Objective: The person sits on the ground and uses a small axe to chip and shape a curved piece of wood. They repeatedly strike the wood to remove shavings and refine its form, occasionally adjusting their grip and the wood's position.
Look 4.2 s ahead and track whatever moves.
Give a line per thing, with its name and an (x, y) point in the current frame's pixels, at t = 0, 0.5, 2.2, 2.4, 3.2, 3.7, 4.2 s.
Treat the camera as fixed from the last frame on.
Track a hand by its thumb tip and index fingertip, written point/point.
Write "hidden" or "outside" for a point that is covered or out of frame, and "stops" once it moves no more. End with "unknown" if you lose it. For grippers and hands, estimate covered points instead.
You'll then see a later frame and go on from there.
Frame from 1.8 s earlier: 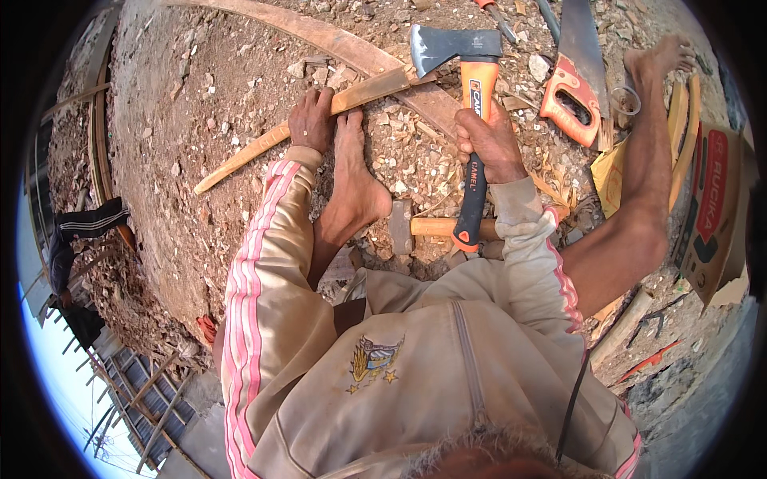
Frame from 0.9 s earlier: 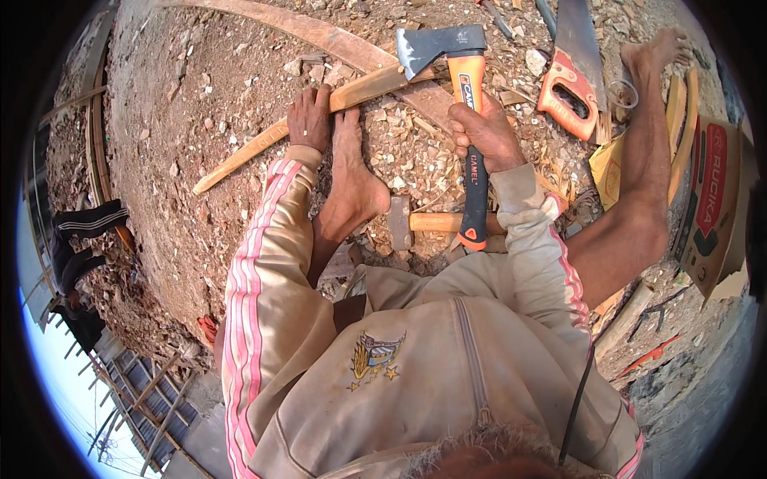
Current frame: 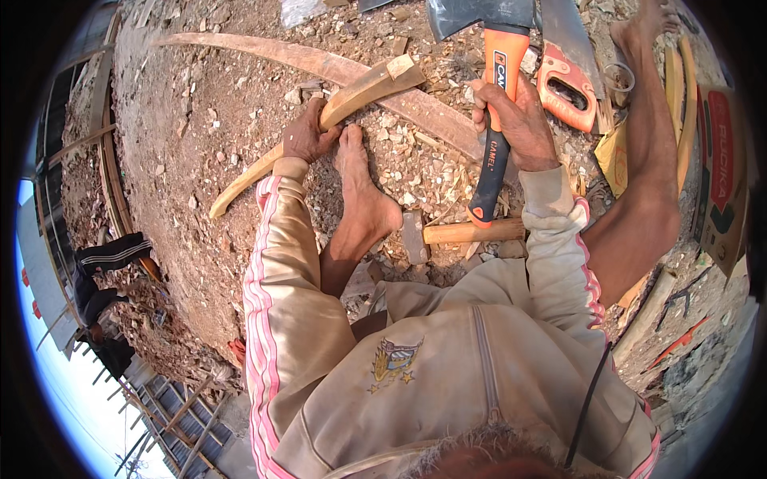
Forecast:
curved wooden handle: (312, 126) (314, 133) (292, 135) (275, 147) (230, 136) (241, 130) (244, 149)
small axe with orange and black handle: (500, 86) (481, 95) (478, 120) (489, 114) (465, 114) (478, 97) (473, 119)
left hand: (342, 125)/(327, 105) (355, 126)/(328, 116) (280, 129)/(283, 135) (252, 140)/(256, 143) (215, 99)/(176, 141) (244, 100)/(197, 137) (245, 114)/(196, 139)
right hand: (476, 86)/(478, 83) (450, 89)/(460, 86) (461, 111)/(466, 109) (469, 111)/(472, 102) (452, 124)/(463, 106) (453, 115)/(463, 93) (456, 121)/(467, 102)

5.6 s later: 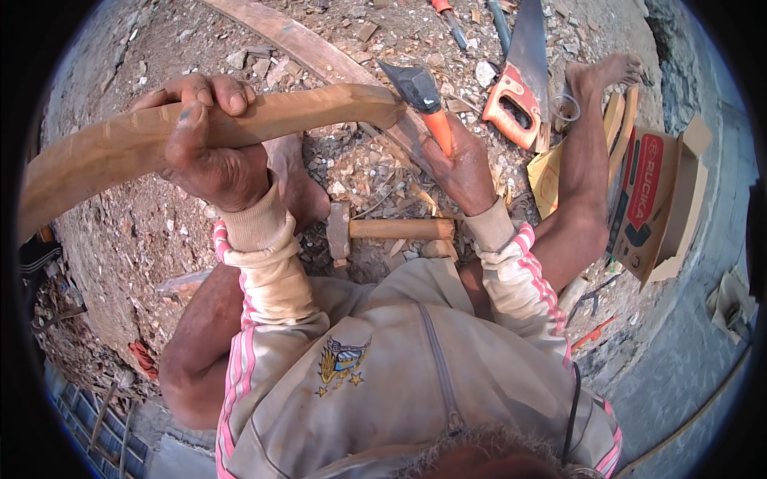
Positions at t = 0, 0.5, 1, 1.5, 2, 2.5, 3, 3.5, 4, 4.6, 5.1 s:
curved wooden handle: (210, 125) (204, 135) (204, 131) (198, 141) (203, 141) (203, 126) (201, 134) (198, 128) (205, 120) (210, 132) (212, 117)
small axe with orange and black handle: (441, 132) (455, 127) (437, 131) (448, 131) (461, 135) (441, 138) (470, 145) (444, 143) (455, 143) (453, 155) (469, 151)
left hand: (182, 116)/(154, 89) (198, 120)/(160, 95) (195, 118)/(157, 93) (191, 132)/(165, 98) (190, 143)/(167, 108) (163, 150)/(171, 111) (167, 147)/(171, 106) (161, 151)/(171, 109) (167, 151)/(174, 114) (170, 153)/(184, 105) (101, 191)/(169, 96)
right hand: (425, 134)/(434, 118) (429, 134)/(437, 115) (428, 140)/(433, 122) (432, 138)/(437, 118) (434, 142)/(437, 124) (428, 145)/(433, 129) (432, 145)/(439, 126) (434, 153)/(438, 136) (437, 153)/(441, 133) (441, 157)/(445, 143) (443, 155)/(449, 136)

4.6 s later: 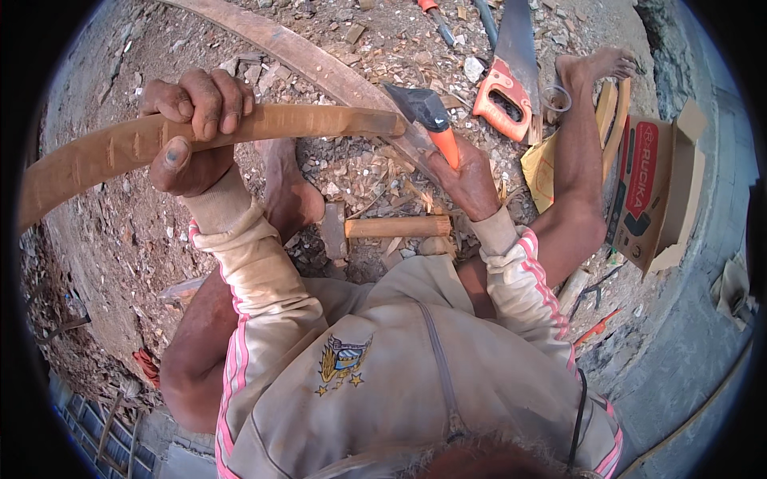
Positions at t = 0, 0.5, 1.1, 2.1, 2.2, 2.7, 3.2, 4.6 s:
curved wooden handle: (198, 129) (201, 116) (198, 121) (190, 118) (191, 120) (185, 118) (182, 123) (186, 189)
small axe with orange and black handle: (445, 144) (459, 138) (441, 142) (436, 142) (452, 142) (434, 145) (438, 117) (412, 97)
left hand: (161, 151)/(173, 105) (98, 192)/(159, 98) (107, 179)/(161, 97) (113, 163)/(163, 95) (113, 162)/(161, 96) (118, 141)/(163, 92) (129, 116)/(130, 98) (195, 156)/(134, 154)
right hand: (432, 146)/(436, 133) (433, 143)/(438, 125) (426, 150)/(430, 137) (422, 149)/(425, 137) (424, 146)/(427, 134) (425, 153)/(429, 144) (421, 128)/(431, 107) (394, 112)/(405, 99)

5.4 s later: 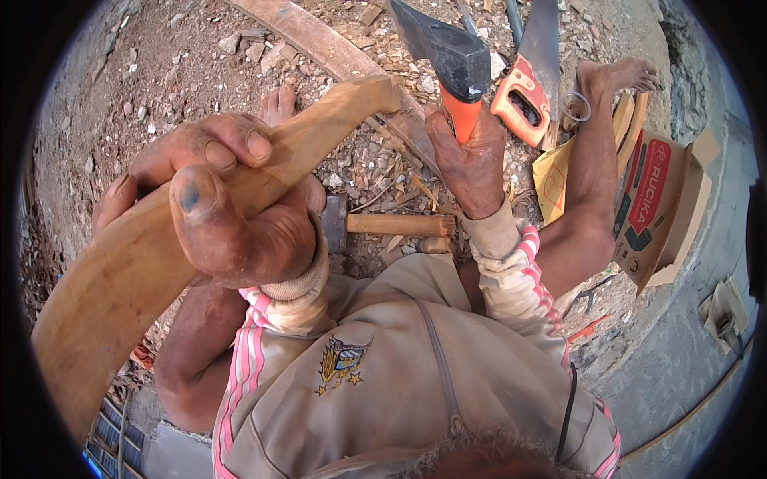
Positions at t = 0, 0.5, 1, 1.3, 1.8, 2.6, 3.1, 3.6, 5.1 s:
curved wooden handle: (192, 216) (205, 219) (189, 213) (184, 212) (186, 195) (187, 188) (171, 174) (163, 189) (157, 153)
small axe with orange and black handle: (461, 114) (428, 109) (468, 102) (450, 107) (477, 114) (440, 113) (443, 128) (471, 131) (454, 123)
left hand: (189, 194)/(114, 186) (227, 154)/(123, 164) (197, 170)/(115, 167) (197, 185)/(115, 166) (178, 207)/(116, 161) (177, 196)/(117, 151) (156, 218)/(114, 152) (156, 216)/(108, 157) (142, 147)/(129, 113)
right hand: (431, 118)/(435, 98) (419, 120)/(423, 100) (431, 113)/(433, 94) (431, 120)/(434, 101) (436, 116)/(440, 96) (434, 121)/(439, 107) (429, 131)/(434, 114) stops

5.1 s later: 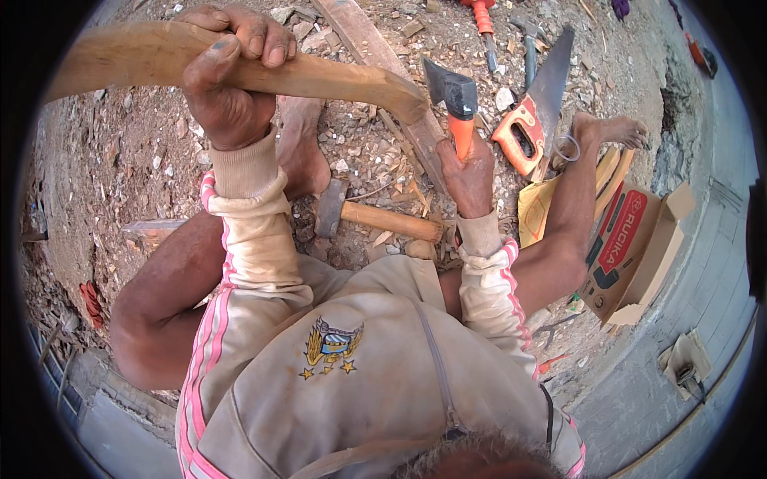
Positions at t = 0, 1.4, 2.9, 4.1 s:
curved wooden handle: (222, 62) (150, 127) (35, 214) (100, 90)
small axe with orange and black handle: (461, 134) (451, 201) (472, 217) (472, 217)
black metal hoe head with green label: hidden outside outside (438, 50)
left hand: (211, 51)/(214, 15) (66, 159)/(83, 136) unknown
right hand: (447, 133)/(450, 124) (438, 212)/(450, 175) (498, 1)/(500, 7) (483, 92)/(484, 113)

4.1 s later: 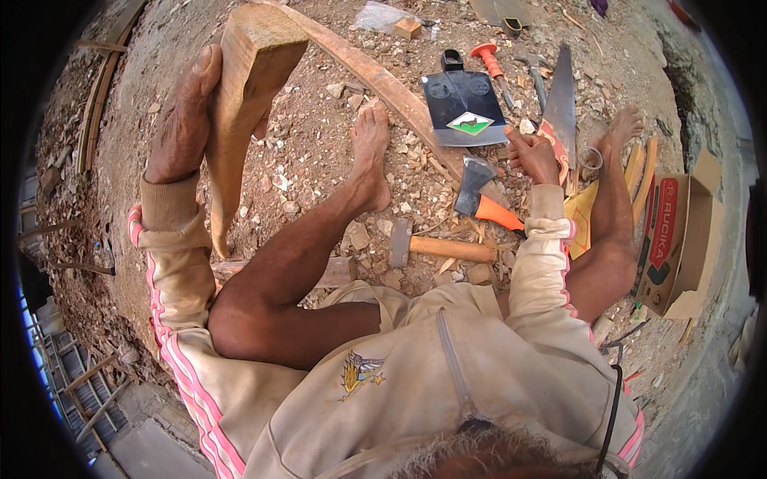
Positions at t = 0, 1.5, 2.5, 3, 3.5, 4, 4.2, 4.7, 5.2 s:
curved wooden handle: (232, 132) (334, 155) (351, 170) (344, 180) (335, 182) (317, 207) (314, 198) (317, 190) (321, 140)
black metal hoe head with green label: (463, 105) (469, 146) (469, 186) (448, 187) (403, 184) (387, 194) (382, 190) (383, 191) (422, 158)
left hand: (208, 54)/(254, 65) (423, 125)/(412, 82) (434, 159)/(441, 119) (399, 192)/(405, 148) (362, 216)/(360, 148) (349, 238)/(343, 177) (356, 229)/(349, 172) (349, 222)/(347, 172) (384, 96)/(387, 94)
right hand: (506, 133)/(512, 150) (479, 177)/(485, 186) (476, 125)/(466, 108) (419, 185)/(436, 140) (369, 213)/(394, 136) (365, 240)/(374, 172) (363, 230)/(370, 171) (369, 214)/(366, 155) (413, 120)/(420, 86)

